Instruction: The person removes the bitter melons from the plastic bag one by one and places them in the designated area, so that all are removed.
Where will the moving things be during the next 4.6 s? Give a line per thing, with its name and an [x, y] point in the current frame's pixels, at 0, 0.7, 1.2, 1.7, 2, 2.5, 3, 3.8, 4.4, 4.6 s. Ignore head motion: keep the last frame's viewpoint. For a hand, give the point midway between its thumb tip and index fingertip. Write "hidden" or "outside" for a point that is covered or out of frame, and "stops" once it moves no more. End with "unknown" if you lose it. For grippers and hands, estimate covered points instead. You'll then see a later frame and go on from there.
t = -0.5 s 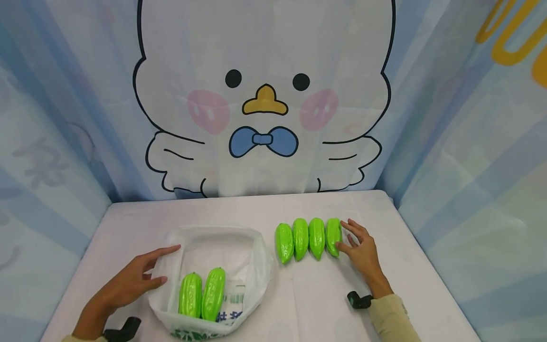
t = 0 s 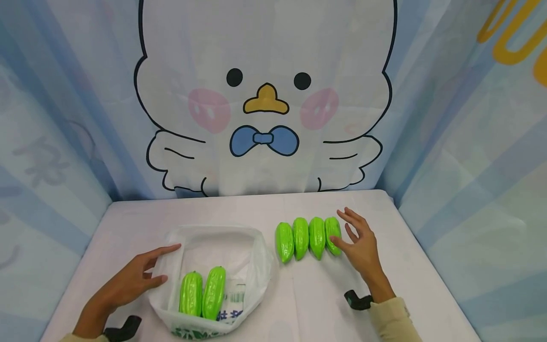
green bitter melon: [214, 293] [214, 293] [214, 293] [214, 293] [214, 293] [214, 293] [216, 297] [219, 289] [227, 271] [234, 264]
right hand: [334, 223] [299, 230] [269, 240] [241, 252] [229, 258] [213, 275] [210, 284] [213, 276] [226, 258] [233, 253]

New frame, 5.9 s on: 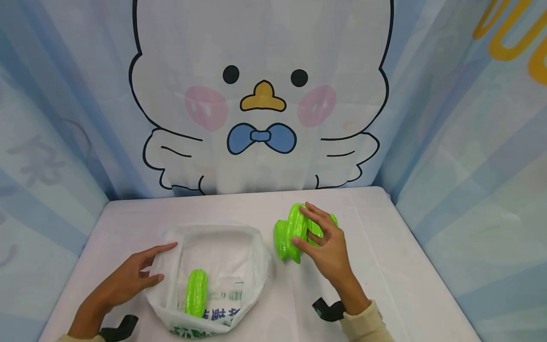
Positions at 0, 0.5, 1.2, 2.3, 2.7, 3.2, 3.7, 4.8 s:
green bitter melon: [297, 233] [320, 228] [345, 231] [352, 233] [352, 233] [358, 232] stops
right hand: [297, 223] [322, 218] [346, 219] [352, 221] [351, 221] [352, 214] [334, 209] [263, 237]

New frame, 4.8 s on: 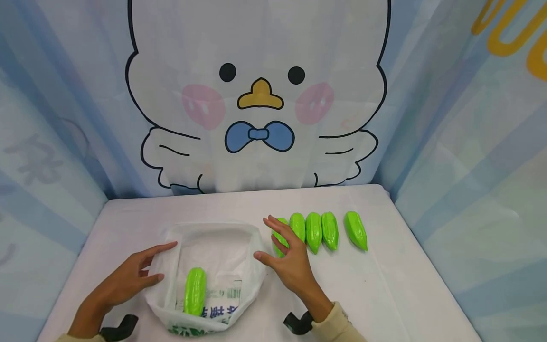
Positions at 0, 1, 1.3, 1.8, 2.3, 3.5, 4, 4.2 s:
green bitter melon: [195, 292] [195, 292] [195, 292] [194, 293] [195, 296] [217, 263] [243, 246] [251, 242]
right hand: [261, 235] [211, 257] [198, 264] [188, 278] [190, 282] [217, 246] [244, 232] [252, 227]

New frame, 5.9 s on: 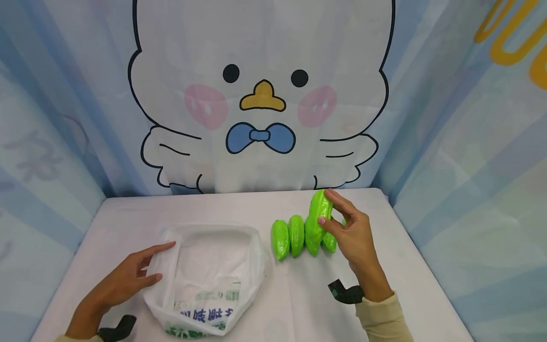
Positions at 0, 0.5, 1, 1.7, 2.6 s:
green bitter melon: [320, 219] [340, 218] [362, 221] [376, 226] [376, 234]
right hand: [324, 205] [343, 205] [364, 206] [373, 213] [373, 222]

